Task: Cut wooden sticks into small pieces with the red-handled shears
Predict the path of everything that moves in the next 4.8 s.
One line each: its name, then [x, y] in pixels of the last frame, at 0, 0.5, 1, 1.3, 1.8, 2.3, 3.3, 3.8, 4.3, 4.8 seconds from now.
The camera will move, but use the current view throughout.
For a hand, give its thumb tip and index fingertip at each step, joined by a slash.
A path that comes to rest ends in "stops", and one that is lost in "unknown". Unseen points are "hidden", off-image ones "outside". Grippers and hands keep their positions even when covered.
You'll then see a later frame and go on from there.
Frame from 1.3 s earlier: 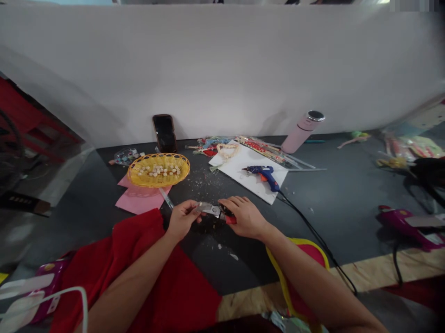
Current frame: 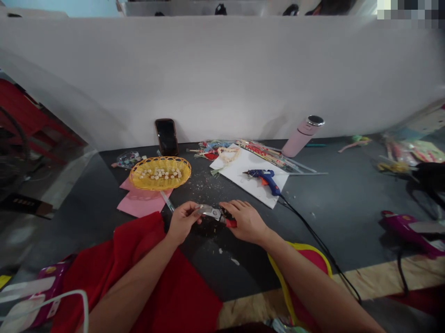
red-handled shears: [219, 216] [219, 216] [219, 215] [219, 215] [219, 215] [219, 215] [229, 200] [227, 200] stops
left hand: [203, 211]/[200, 213] [202, 210]/[201, 212] [203, 210]/[202, 212] [202, 210]/[201, 213] [202, 210]/[201, 213] [202, 211]/[201, 214] [198, 205]/[196, 202] [200, 210]/[199, 204] [189, 231]/[191, 224] [193, 227]/[195, 219]
right hand: [229, 223]/[220, 205] [231, 224]/[220, 208] [228, 222]/[220, 204] [229, 223]/[220, 206] [232, 224]/[220, 209] [229, 223]/[220, 205] [233, 211]/[228, 195] stops

